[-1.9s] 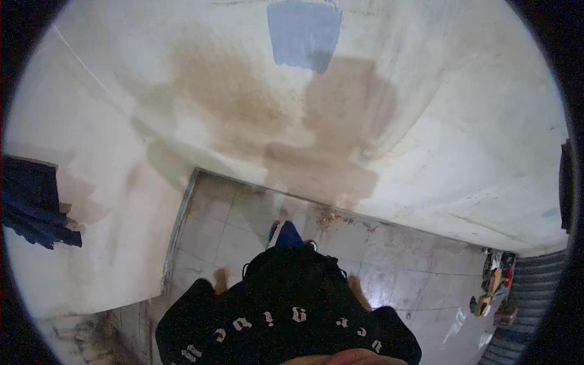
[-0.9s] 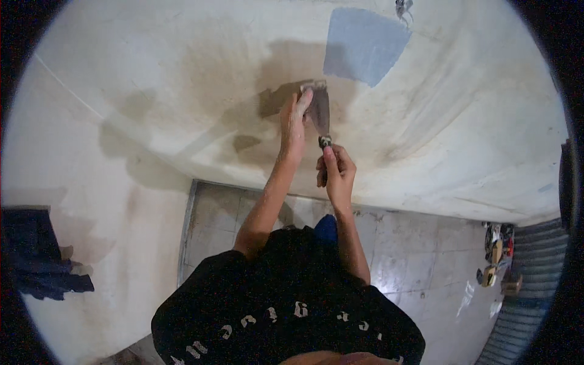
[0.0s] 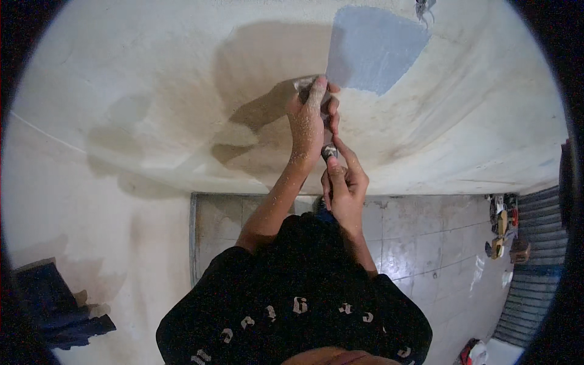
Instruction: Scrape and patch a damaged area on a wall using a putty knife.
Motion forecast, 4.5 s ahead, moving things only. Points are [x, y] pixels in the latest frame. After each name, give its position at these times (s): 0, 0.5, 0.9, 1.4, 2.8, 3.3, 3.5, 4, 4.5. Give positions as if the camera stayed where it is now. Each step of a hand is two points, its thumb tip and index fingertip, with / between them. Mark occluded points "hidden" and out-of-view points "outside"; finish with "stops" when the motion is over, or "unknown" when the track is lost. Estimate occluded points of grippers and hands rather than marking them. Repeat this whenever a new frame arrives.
metal putty knife with dark handle: [328, 137] [323, 147] [321, 141] [321, 147] [322, 122] [322, 123] [321, 130] [323, 128] [323, 120]
left hand: [321, 79]/[332, 92] [321, 84]/[331, 98] [319, 80]/[327, 95] [319, 90]/[327, 105] [323, 66]/[331, 81] [324, 63]/[331, 79] stops
right hand: [330, 156]/[331, 136] [324, 164]/[328, 141] [322, 157]/[326, 137] [321, 163]/[325, 144] [321, 145]/[326, 126] [324, 141]/[327, 122] stops

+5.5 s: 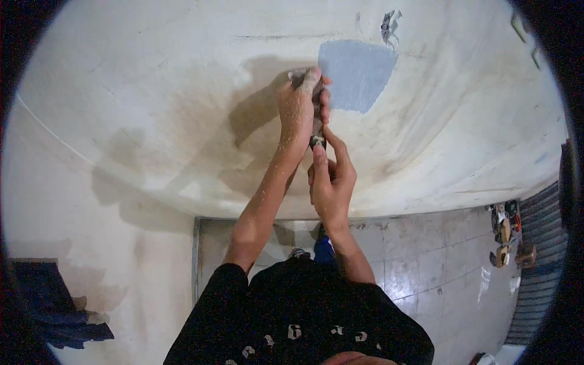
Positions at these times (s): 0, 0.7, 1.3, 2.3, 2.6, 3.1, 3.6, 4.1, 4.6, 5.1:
metal putty knife with dark handle: [318, 129] [320, 132] [321, 128] [238, 292] [242, 282] [249, 269] [262, 270] [263, 271] [292, 198] [311, 145]
left hand: [317, 71]/[325, 86] [318, 74]/[327, 86] [318, 65]/[327, 78] [229, 261]/[232, 264] [240, 285]/[246, 289] [243, 244]/[248, 250] [260, 247]/[263, 254] [265, 247]/[267, 253] [295, 160]/[299, 171] [311, 96]/[320, 107]
right hand: [319, 148]/[322, 130] [322, 143]/[324, 126] [321, 137]/[322, 119] [384, 330]/[370, 329] [387, 344]/[369, 336] [423, 343]/[413, 319] outside/[433, 357] outside [328, 215]/[332, 198] [314, 169]/[318, 148]

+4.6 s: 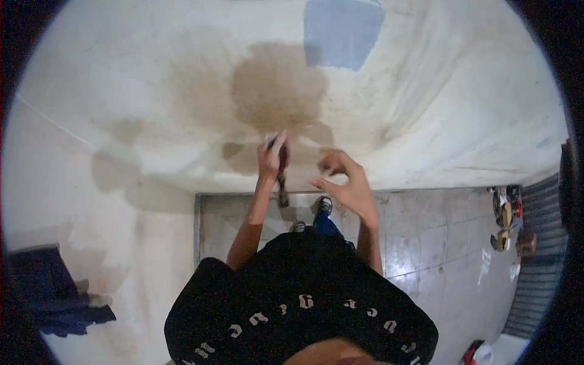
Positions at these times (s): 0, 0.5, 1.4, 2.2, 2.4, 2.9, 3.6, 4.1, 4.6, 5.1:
metal putty knife with dark handle: [282, 173] [298, 116] [297, 105] [300, 66] [298, 73] [306, 73] [327, 86] [334, 185] [335, 221] [296, 126]
left hand: [283, 134]/[288, 146] [296, 66]/[307, 78] [301, 51]/[308, 64] [304, 10]/[311, 25] [300, 12]/[308, 26] [306, 10]/[315, 26] [332, 40]/[336, 53] [236, 266]/[238, 260] [252, 234]/[245, 233] [283, 87]/[300, 87]
right hand: [318, 189]/[322, 171] [302, 141]/[306, 120] [301, 124]/[306, 104] [303, 95]/[306, 73] [299, 97]/[302, 75] [307, 92]/[312, 70] [330, 111]/[327, 102] [339, 281]/[343, 283] [338, 223]/[340, 228] [297, 149]/[305, 132]

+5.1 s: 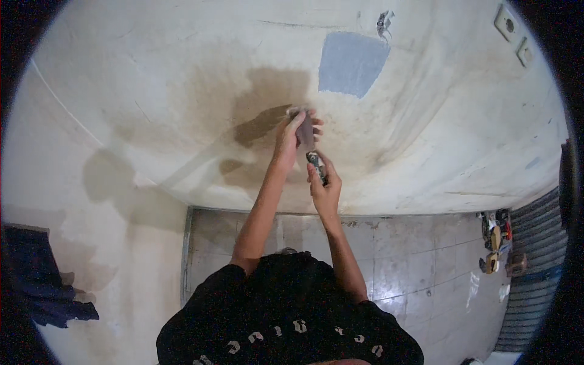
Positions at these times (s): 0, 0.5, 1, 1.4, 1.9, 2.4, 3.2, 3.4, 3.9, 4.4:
metal putty knife with dark handle: [308, 144] [316, 135] [316, 139] [317, 127] [312, 140] [312, 134] [312, 139] stops
left hand: [300, 108]/[314, 111] [317, 96]/[325, 106] [315, 99]/[322, 111] [316, 87]/[323, 99] [315, 99]/[321, 111] stops
right hand: [308, 165]/[315, 150] [313, 151]/[321, 138] [313, 154]/[321, 141] [311, 147]/[318, 133] [310, 156]/[316, 143] [309, 151]/[316, 139] [311, 155]/[317, 144] stops

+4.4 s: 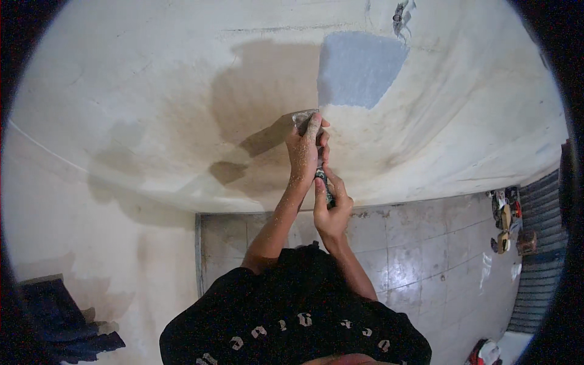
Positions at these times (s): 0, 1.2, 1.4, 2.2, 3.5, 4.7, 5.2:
metal putty knife with dark handle: [319, 161] [320, 157] [318, 153] [319, 147] [318, 152] [321, 127] [321, 130]
left hand: [318, 112]/[324, 126] [317, 105]/[324, 118] [317, 103]/[324, 117] [318, 95]/[324, 109] [315, 102]/[323, 115] [317, 72]/[326, 87] [317, 70]/[325, 85]
right hand: [319, 179]/[326, 165] [321, 174]/[327, 159] [318, 172]/[324, 158] [319, 166]/[325, 151] [318, 168]/[324, 154] [322, 149]/[326, 132] [324, 147]/[329, 131]

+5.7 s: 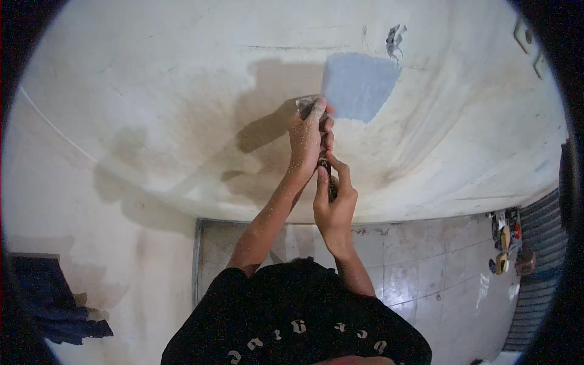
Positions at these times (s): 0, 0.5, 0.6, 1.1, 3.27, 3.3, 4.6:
metal putty knife with dark handle: [323, 151] [324, 137] [325, 147] [325, 134] [327, 123] [327, 115] [322, 105]
left hand: [322, 90]/[330, 104] [323, 83]/[330, 97] [325, 84]/[332, 97] [324, 80]/[331, 94] [324, 70]/[331, 83] [325, 62]/[332, 76] [322, 53]/[331, 65]
right hand: [323, 163]/[330, 148] [325, 158]/[331, 142] [326, 158]/[331, 143] [326, 157]/[330, 142] [323, 143]/[330, 127] [324, 141]/[330, 126] [319, 131]/[330, 116]

